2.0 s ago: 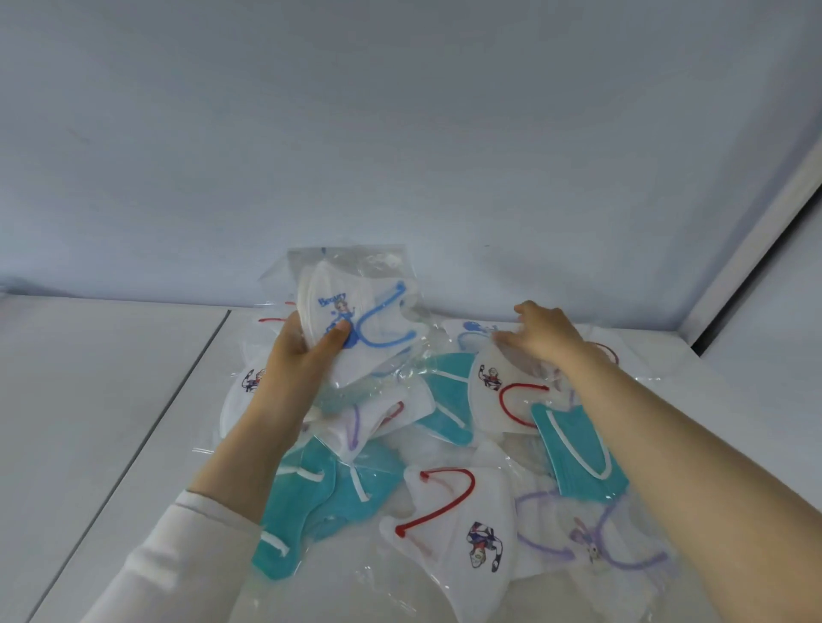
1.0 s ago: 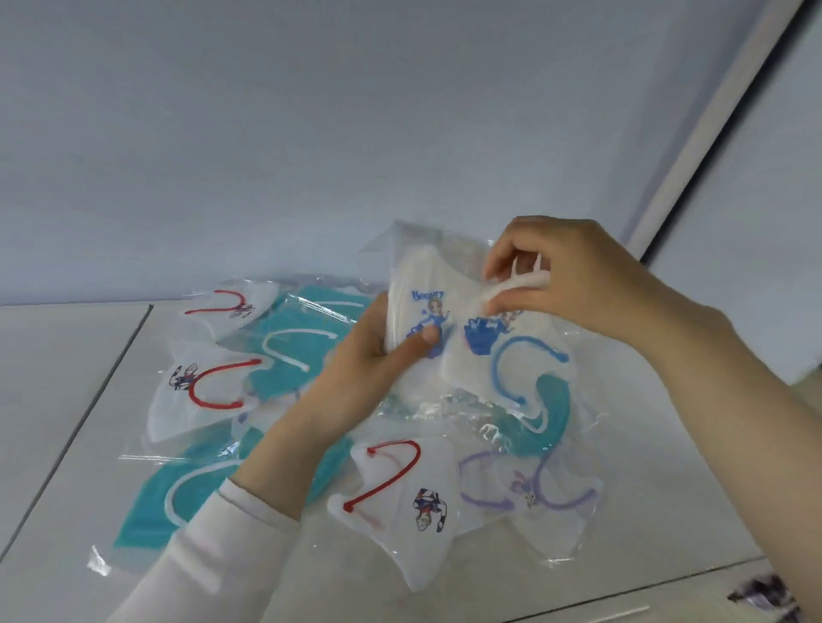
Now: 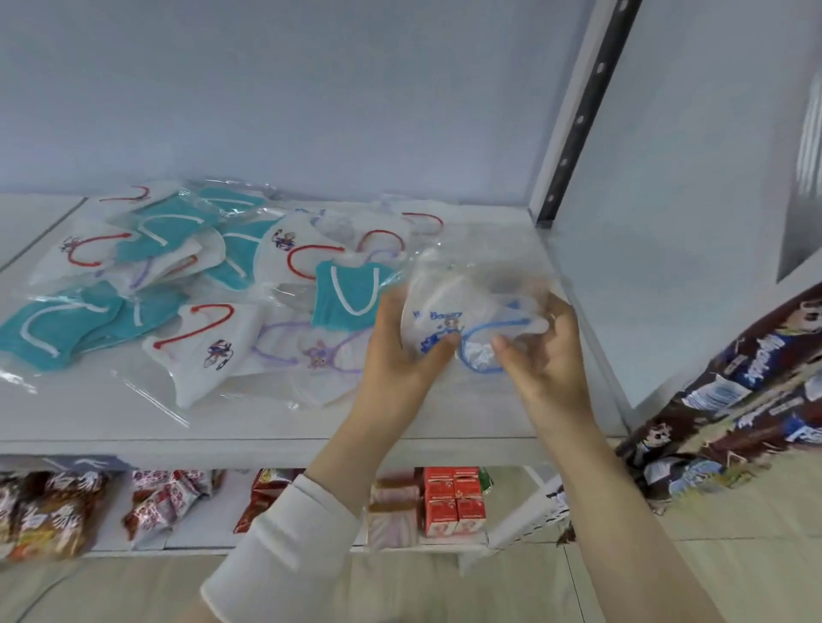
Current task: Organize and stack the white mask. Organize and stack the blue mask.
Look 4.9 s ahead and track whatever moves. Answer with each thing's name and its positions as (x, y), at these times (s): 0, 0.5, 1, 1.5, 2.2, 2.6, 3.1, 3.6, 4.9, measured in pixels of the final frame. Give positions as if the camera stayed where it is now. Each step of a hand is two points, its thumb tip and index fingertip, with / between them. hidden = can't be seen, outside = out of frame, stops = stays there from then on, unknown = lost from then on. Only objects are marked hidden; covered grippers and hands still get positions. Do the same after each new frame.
stack of white masks with blue loops: (469, 321) (243, 418) outside outside outside outside outside outside hidden
left hand: (458, 334)/(435, 290) (234, 430)/(212, 388) outside outside outside outside outside outside (84, 378)/(132, 317)
right hand: (485, 338)/(515, 294) (277, 431)/(302, 390) outside outside outside outside outside outside (152, 426)/(208, 385)

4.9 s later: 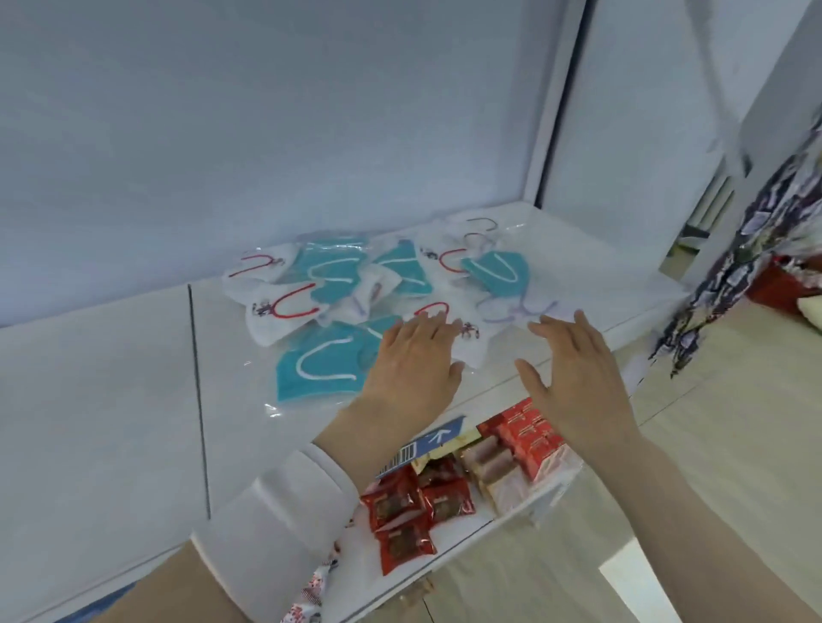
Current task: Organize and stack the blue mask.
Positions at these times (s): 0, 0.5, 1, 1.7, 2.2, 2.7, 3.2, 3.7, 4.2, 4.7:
teal mask in wrapper: (497, 271) (497, 271) (505, 271) (281, 271) (245, 275) (314, 242) (330, 252) (329, 261) hidden hidden
teal mask in wrapper: (331, 274) (331, 274) (331, 274) (331, 274) (366, 230) (370, 205) (413, 170) (435, 165) (274, 253) (202, 324)
left hand: (462, 346)/(462, 300) (487, 272)/(477, 241) (491, 262)/(478, 231) (277, 282)/(267, 274) (219, 292)/(224, 278) (298, 263)/(310, 245) (314, 266)/(316, 252) (330, 271)/(322, 259) (267, 262)/(268, 252) (183, 333)/(173, 323)
right hand: (519, 358)/(532, 322) (519, 274)/(541, 246) (519, 246)/(525, 220) (358, 268)/(362, 228) (376, 210)/(377, 204) (394, 185)/(401, 191) (439, 159)/(444, 153) (454, 176)/(446, 174) (337, 274)/(353, 262) (350, 420)/(313, 379)

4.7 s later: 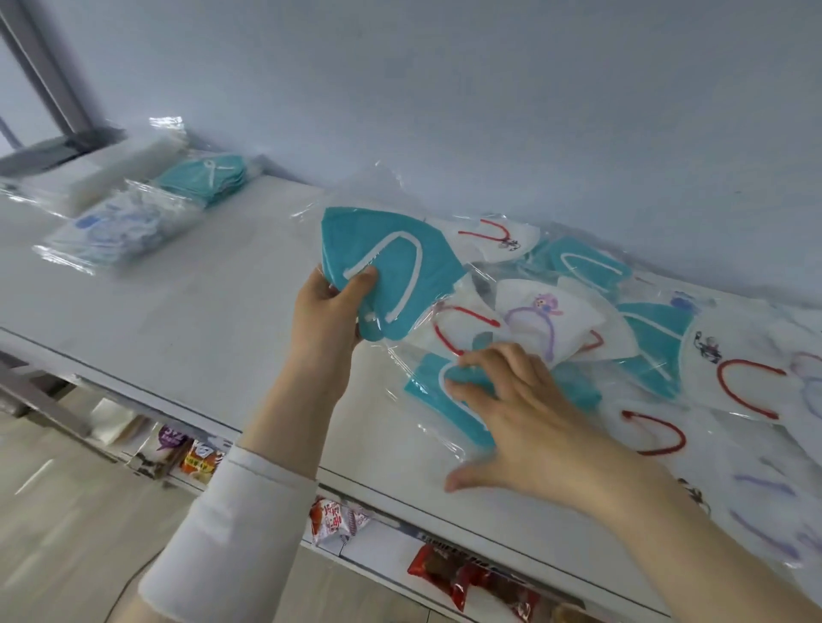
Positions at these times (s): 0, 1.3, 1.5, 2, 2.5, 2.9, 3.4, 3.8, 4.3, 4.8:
teal mask in wrapper: (452, 396) (519, 269) (408, 250) (394, 269) (392, 232) (504, 295) (514, 267) hidden hidden hidden
teal mask in wrapper: (572, 388) (572, 388) (572, 388) (503, 371) (616, 316) (686, 269) (606, 290) (409, 261) (365, 258) (466, 296)
teal mask in wrapper: hidden (479, 390) (479, 390) (479, 390) (479, 390) (479, 390) (479, 390) (479, 390) (523, 356) (639, 340)
white cartoon mask with red loops: (456, 328) (456, 328) (456, 328) (454, 330) (431, 319) (400, 308) stops
left hand: (369, 265)/(365, 252) (510, 270)/(497, 257) (405, 251)/(392, 234) (384, 267)/(373, 253) (385, 230)/(377, 218) (497, 293)/(496, 281) (549, 300)/(537, 279) (398, 270)/(387, 250) (354, 263)/(338, 246) (460, 297)/(459, 280)
right hand: (441, 471)/(449, 386) (545, 324)/(550, 341) (524, 368)/(529, 355) (498, 422)/(506, 379) (678, 273)/(672, 271) (699, 317)/(716, 302) (618, 317)/(626, 324) (523, 380)/(548, 325) (560, 351)/(561, 357) (667, 308)/(654, 280)

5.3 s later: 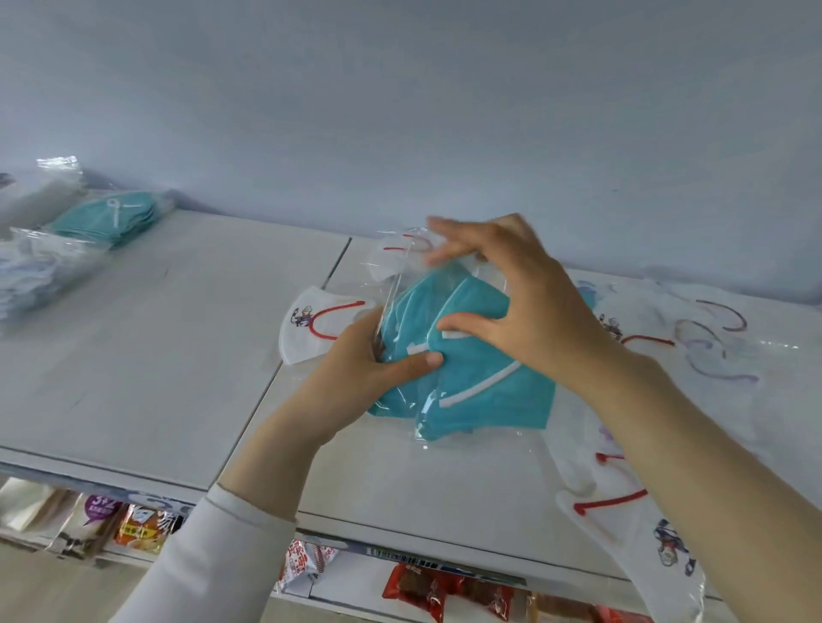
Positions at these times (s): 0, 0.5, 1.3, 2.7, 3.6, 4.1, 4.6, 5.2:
teal mask in wrapper: (408, 337) (372, 314) hidden hidden hidden hidden hidden hidden
teal mask in wrapper: (485, 366) (468, 326) (436, 378) outside outside outside outside outside
left hand: (443, 354)/(439, 318) (382, 320)/(379, 297) (431, 385)/(412, 357) outside outside outside outside outside
right hand: (432, 320)/(433, 214) (493, 337)/(474, 317) (451, 397)/(476, 362) outside outside outside outside outside

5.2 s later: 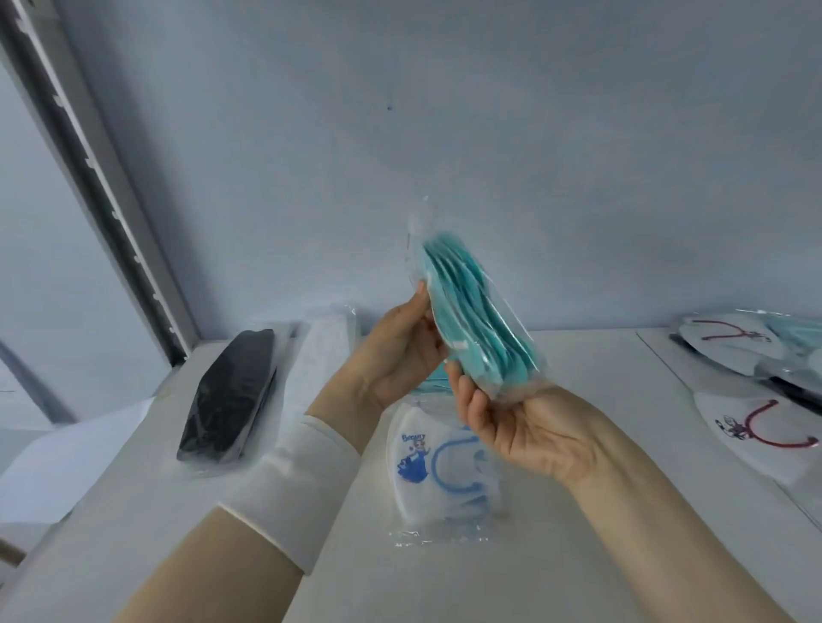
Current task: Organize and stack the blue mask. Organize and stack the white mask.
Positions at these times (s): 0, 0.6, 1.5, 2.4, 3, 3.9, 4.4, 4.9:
teal mask in wrapper: (478, 315) (435, 327) (446, 356) stops
left hand: (430, 288)/(474, 294) (423, 279)/(401, 292) (455, 303)/(448, 270) outside outside outside outside outside
right hand: (461, 396)/(439, 366) (462, 334)/(472, 334) (507, 337)/(519, 331) outside outside outside outside outside

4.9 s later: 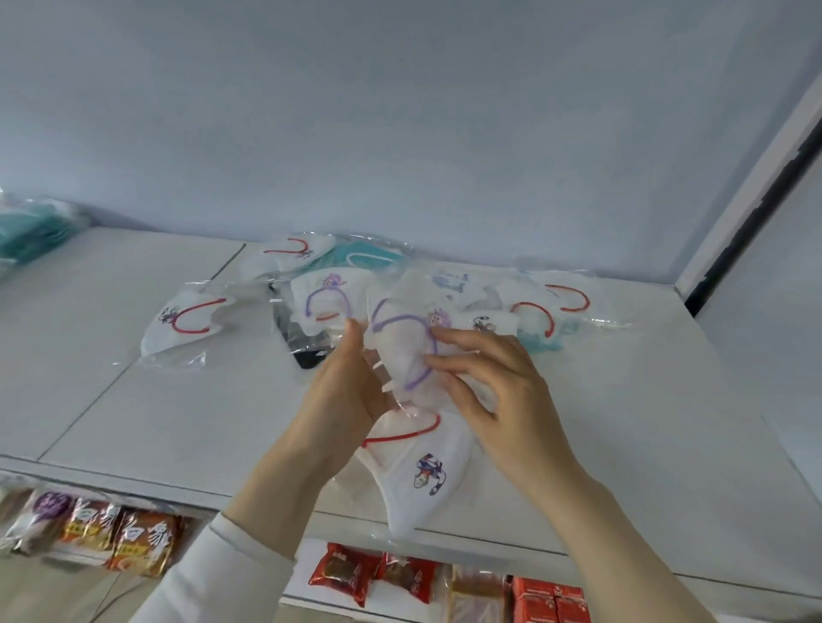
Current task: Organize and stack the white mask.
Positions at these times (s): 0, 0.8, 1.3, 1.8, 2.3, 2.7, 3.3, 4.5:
white mask with purple loops: (408, 344) (239, 352) (193, 310) (242, 314) hidden hidden hidden hidden
white mask with purple loops: (329, 298) (327, 299) (326, 300) (284, 296) (325, 307) (353, 303) (367, 315) (279, 345)
white mask with purple loops: (456, 405) (456, 405) (456, 405) (456, 405) (456, 405) (456, 405) hidden (440, 418)
white cartoon mask with red loops: (414, 460) (414, 460) (414, 460) (414, 460) (414, 460) (414, 460) (453, 416) (516, 349)
left hand: (367, 305)/(414, 317) (216, 301)/(232, 312) (162, 290)/(173, 294) (233, 281)/(265, 298) (312, 293)/(324, 289) (339, 288)/(347, 285) (357, 299)/(367, 295) (262, 337)/(265, 332)
right hand: (437, 367)/(426, 344) (243, 305)/(230, 271) (313, 320)/(334, 282) (297, 295)/(299, 286) (465, 303)/(473, 269) (433, 410)/(454, 350) (426, 468)/(462, 387) (430, 457)/(452, 401)

